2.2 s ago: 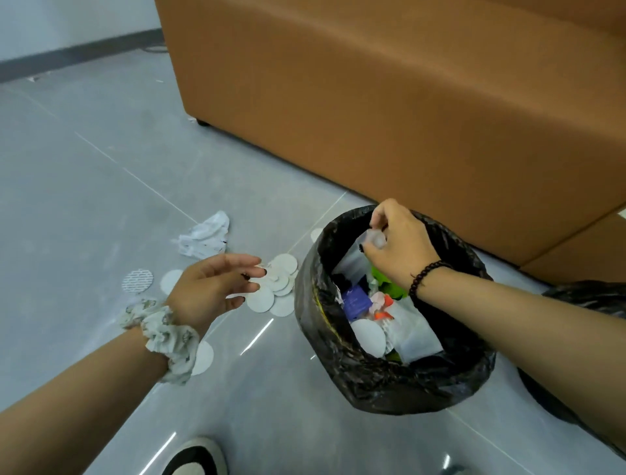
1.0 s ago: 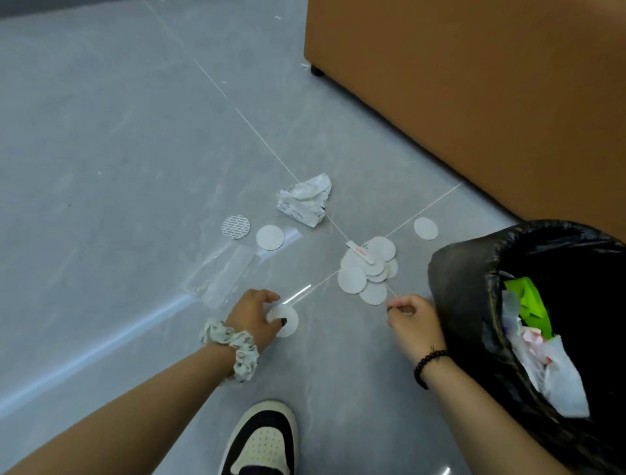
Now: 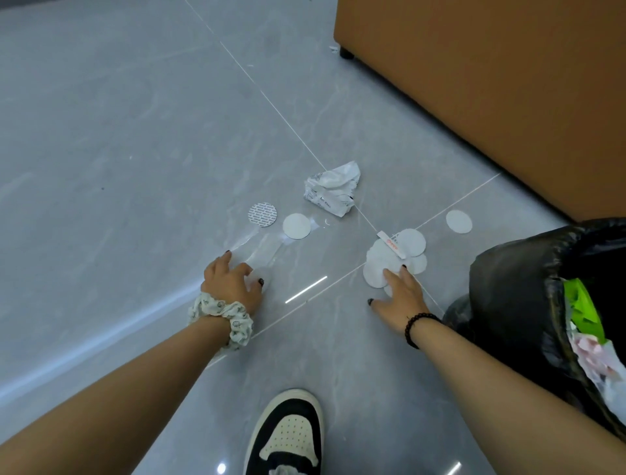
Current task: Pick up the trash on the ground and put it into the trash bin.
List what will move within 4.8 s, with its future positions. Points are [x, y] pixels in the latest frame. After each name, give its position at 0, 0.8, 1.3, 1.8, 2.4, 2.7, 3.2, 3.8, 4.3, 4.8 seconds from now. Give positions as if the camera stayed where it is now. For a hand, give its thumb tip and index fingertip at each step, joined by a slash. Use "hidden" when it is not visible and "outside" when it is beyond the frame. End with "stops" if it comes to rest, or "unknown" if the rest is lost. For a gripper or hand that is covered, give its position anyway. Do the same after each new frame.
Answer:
clear plastic bag: [254, 255] [301, 294] [289, 302] [317, 298] [361, 281] [407, 257] outside [583, 307] stops
white round disc: [298, 313] [283, 312] [278, 325] [301, 322] [341, 323] [383, 300] outside hidden hidden hidden
bunch of white discs with label: [393, 257] [342, 307] [344, 322] [373, 324] [374, 322] [416, 309] outside [581, 361] stops
white round disc: hidden [329, 343] [339, 359] [339, 359] [339, 359] [339, 359] [339, 359] [339, 359] [339, 359] [331, 365]
white round disc: hidden hidden hidden [375, 354] [375, 354] [375, 354] [375, 354] [375, 354] [375, 354] [372, 368]
left hand: [259, 279]/[250, 271] [286, 313]/[270, 295] [280, 328]/[273, 318] [302, 322]/[300, 312] [363, 333]/[355, 323] [397, 312]/[364, 296] [507, 296]/[475, 297] [400, 310]/[409, 314] [346, 338]/[341, 324] [336, 363]/[332, 349]
right hand: [369, 299]/[385, 270] [336, 320]/[354, 289] [340, 334]/[351, 315] [365, 318]/[371, 312] [358, 324]/[357, 315] [397, 302]/[404, 289] outside outside [387, 333]/[386, 317] [370, 364]/[378, 348]

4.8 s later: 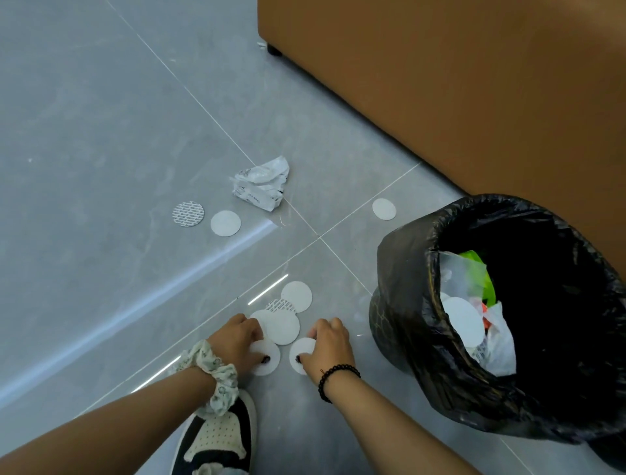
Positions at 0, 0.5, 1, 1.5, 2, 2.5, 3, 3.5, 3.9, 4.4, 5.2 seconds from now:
white round disc: [263, 357] [266, 335] [261, 327] [265, 343] [254, 346] [268, 305] [282, 310] [327, 301] [466, 262] hidden hidden
white round disc: [303, 356] [308, 343] [299, 343] [290, 344] [284, 348] [383, 275] hidden hidden hidden hidden hidden
small stack of white discs: [278, 323] [278, 323] [284, 322] [278, 326] [288, 320] [373, 238] [465, 299] [465, 299] hidden hidden hidden
left hand: [267, 355]/[261, 342] [261, 338]/[252, 337] [252, 322]/[249, 308] [256, 334]/[255, 320] [263, 318]/[269, 319] [268, 271]/[277, 278] [292, 304]/[292, 281] [351, 301]/[338, 270] [326, 289]/[332, 274] [285, 300]/[288, 292] [230, 244]/[235, 232]
right hand: [301, 352]/[308, 335] [302, 334]/[312, 318] [292, 329]/[298, 329] [283, 332]/[292, 328] [282, 332]/[289, 320] [368, 257]/[384, 244] [489, 271]/[513, 240] [352, 300]/[356, 267] [492, 271]/[509, 247] [380, 273]/[369, 260] [291, 299]/[299, 277]

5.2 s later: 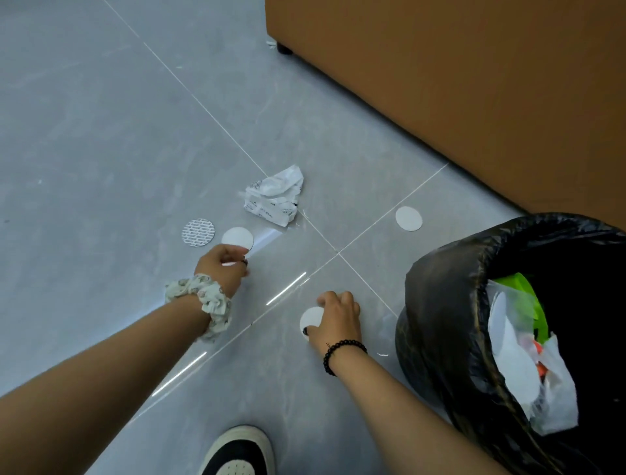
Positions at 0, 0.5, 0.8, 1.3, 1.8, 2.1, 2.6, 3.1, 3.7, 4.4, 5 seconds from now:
crumpled white wrapper: [274, 196] [274, 196] [274, 196] [276, 192] [281, 239] [299, 273] [362, 275] outside hidden hidden hidden
white round disc: [313, 321] [312, 321] [311, 301] [330, 301] [340, 302] [335, 313] outside hidden hidden hidden hidden
white round disc: [238, 240] [251, 257] [285, 290] [315, 288] [326, 287] [313, 298] [584, 272] hidden hidden hidden hidden
left hand: [241, 267]/[246, 253] [252, 268]/[239, 243] [274, 283]/[273, 281] [277, 238]/[285, 226] [264, 278]/[275, 269] [280, 329]/[291, 326] [335, 360]/[347, 351] unknown
right hand: [309, 325]/[317, 300] [311, 325]/[309, 305] [305, 298]/[314, 277] [322, 293]/[324, 284] [334, 293]/[335, 289] [322, 300]/[323, 299] [599, 279]/[602, 283] outside unknown

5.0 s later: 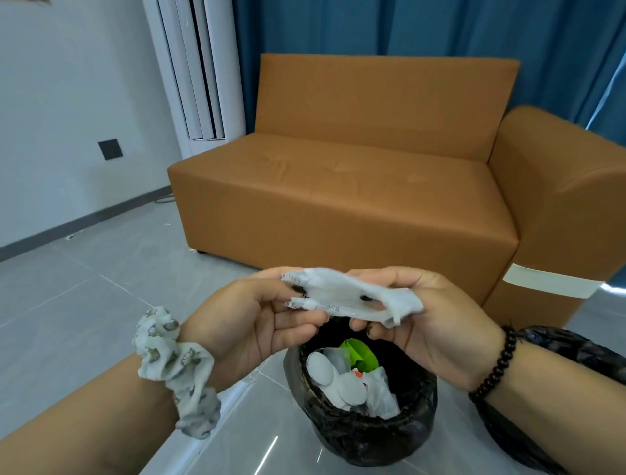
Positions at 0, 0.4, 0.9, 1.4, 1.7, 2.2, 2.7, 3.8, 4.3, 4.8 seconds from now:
crumpled white wrapper: [350, 296] [337, 328] [348, 302] [350, 295] [334, 292] [379, 329] [369, 350] [367, 357] [393, 346] [421, 334]
left hand: [302, 303]/[328, 285] [310, 306]/[313, 290] [333, 315]/[345, 301] [341, 299]/[330, 288] [309, 281]/[302, 284] [320, 347]/[319, 326] [327, 363]/[328, 345] [245, 394]/[252, 382] [148, 416]/[148, 409] [154, 396]/[143, 382]
right hand: [360, 312]/[348, 298] [372, 329]/[327, 337] [369, 271]/[344, 299] [372, 313]/[350, 284] [367, 284]/[340, 293] [390, 317]/[388, 321] [378, 335]/[375, 332] [387, 355]/[377, 350] [328, 338]/[330, 340] [235, 349]/[230, 353]

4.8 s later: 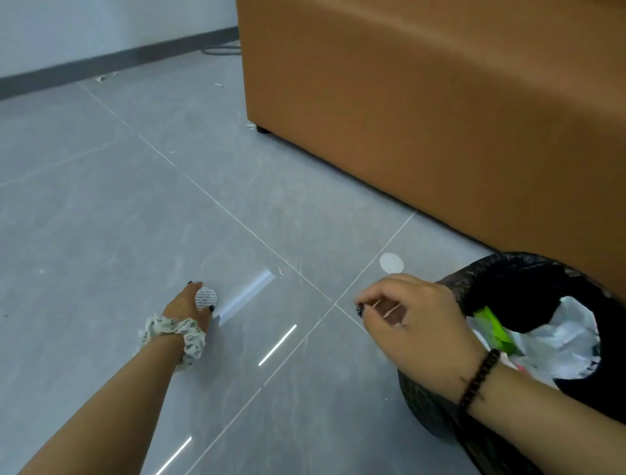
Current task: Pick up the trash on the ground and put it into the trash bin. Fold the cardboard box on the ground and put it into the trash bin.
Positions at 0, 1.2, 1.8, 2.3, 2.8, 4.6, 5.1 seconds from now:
black-lined bin with trash: [528, 353] [528, 353] [528, 353] [528, 353] [528, 353] [589, 357] [577, 395]
crumpled white wrapper: [558, 343] [558, 343] [558, 343] [558, 343] [558, 343] outside outside
clear plastic bag: [483, 335] [483, 335] [483, 335] [483, 335] [483, 335] [563, 325] [559, 353]
printed round disc: [205, 298] [318, 325] [401, 272] [401, 273] [390, 291] hidden hidden
printed round disc: hidden [427, 305] [423, 338] [431, 358] [412, 387] hidden hidden
left hand: [213, 308]/[198, 286] [316, 318]/[313, 313] [402, 266]/[393, 265] [400, 276]/[393, 265] [390, 298]/[378, 280] [588, 372]/[549, 339] unknown
right hand: [365, 305]/[356, 308] [424, 308]/[438, 296] [413, 332]/[420, 331] [420, 353]/[424, 350] [406, 382]/[404, 380] outside unknown

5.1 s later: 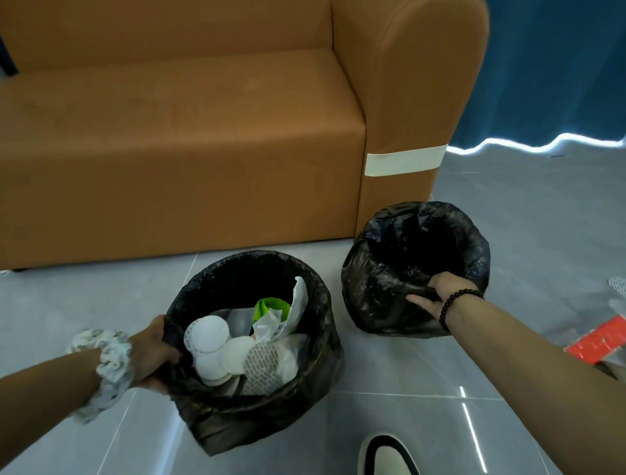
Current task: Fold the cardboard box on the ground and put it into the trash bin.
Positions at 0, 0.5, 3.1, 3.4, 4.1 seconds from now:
black-lined bin with trash: [278, 329] [279, 363] hidden [526, 317] [552, 309]
empty black-lined bin: [375, 253] [322, 237] [353, 263] stops
crumpled white wrapper: [301, 298] [310, 332] hidden [542, 333] [582, 337]
clear plastic bag: [257, 309] [261, 332] hidden [540, 296] [559, 296]

